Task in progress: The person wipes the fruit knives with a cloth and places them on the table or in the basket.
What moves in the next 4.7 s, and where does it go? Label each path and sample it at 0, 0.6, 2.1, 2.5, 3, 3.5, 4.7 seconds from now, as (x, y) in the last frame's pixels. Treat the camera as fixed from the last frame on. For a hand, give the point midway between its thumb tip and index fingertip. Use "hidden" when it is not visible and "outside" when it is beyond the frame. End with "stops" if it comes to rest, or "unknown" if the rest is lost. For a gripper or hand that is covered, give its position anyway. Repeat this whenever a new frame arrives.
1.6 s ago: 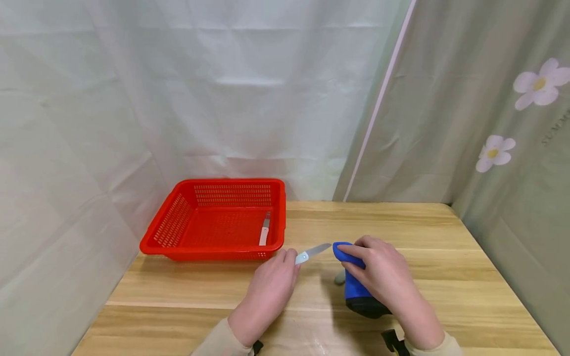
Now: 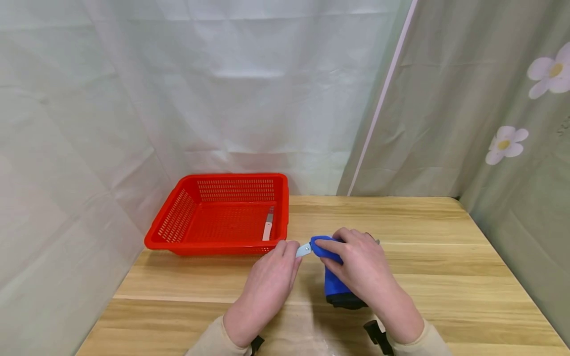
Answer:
blue and black cloth: (337, 272) (346, 267) (341, 271) (336, 274) (339, 273) (347, 270) (361, 267)
right hand: (310, 254) (320, 246) (314, 252) (309, 257) (312, 254) (321, 248) (337, 243)

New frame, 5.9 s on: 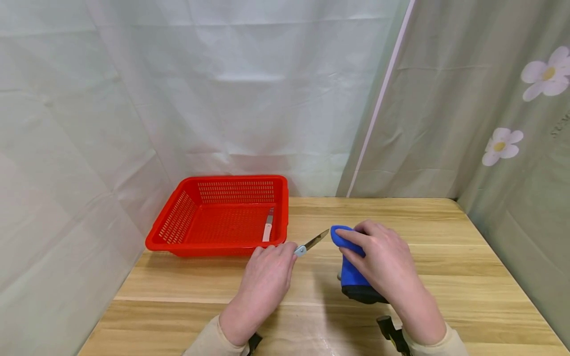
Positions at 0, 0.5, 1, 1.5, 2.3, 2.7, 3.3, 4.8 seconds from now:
blue and black cloth: (354, 265) (352, 267) (349, 269) (346, 270) (335, 279) (338, 277) (348, 269) (335, 278)
right hand: (329, 243) (326, 244) (323, 247) (319, 249) (307, 260) (310, 258) (322, 247) (307, 259)

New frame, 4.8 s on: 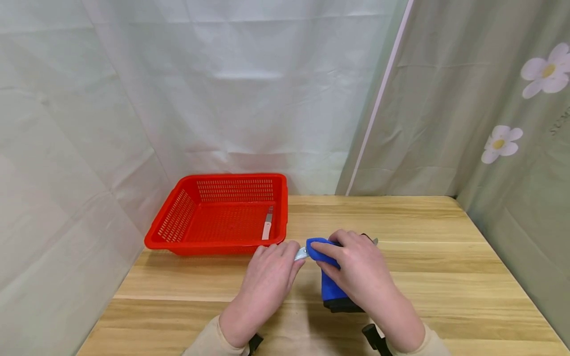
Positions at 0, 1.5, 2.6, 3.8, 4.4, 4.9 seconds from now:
light blue-handled fruit knife: (301, 253) (306, 252) (306, 251) (277, 231) (259, 203) (255, 200)
blue and black cloth: (334, 276) (350, 267) (358, 264) (356, 262) (350, 255) (343, 253)
left hand: (292, 260) (292, 262) (290, 259) (258, 239) (243, 217) (241, 212)
right hand: (306, 257) (325, 243) (336, 238) (331, 238) (323, 233) (317, 231)

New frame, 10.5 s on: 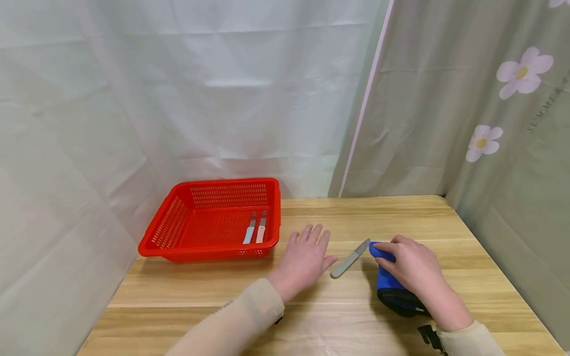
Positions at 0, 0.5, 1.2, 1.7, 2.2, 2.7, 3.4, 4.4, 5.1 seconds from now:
blue and black cloth: (391, 279) (395, 281) (398, 285) (398, 285) (397, 286) (393, 283) (382, 278) (354, 267) (335, 266)
grey-green-handled fruit knife: (351, 259) (351, 259) (349, 254) (348, 252) (345, 249) (337, 242) (312, 241) (290, 244) (288, 234)
left hand: (323, 247) (333, 253) (337, 262) (336, 264) (331, 263) (325, 254) (305, 249) (282, 259) (281, 257)
right hand: (366, 255) (371, 257) (373, 261) (373, 261) (372, 261) (369, 259) (357, 254) (329, 245) (310, 244)

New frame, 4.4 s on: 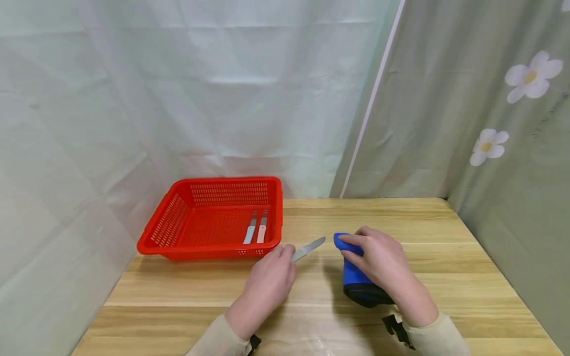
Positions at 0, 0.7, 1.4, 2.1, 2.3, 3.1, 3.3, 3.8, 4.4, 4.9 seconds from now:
blue and black cloth: (357, 270) (338, 268) (327, 271) (331, 270) (334, 268) (344, 262) (347, 262) (345, 261) (329, 273) (331, 271)
right hand: (332, 247) (313, 246) (299, 251) (304, 249) (308, 247) (320, 239) (323, 237) (320, 238) (301, 253) (303, 252)

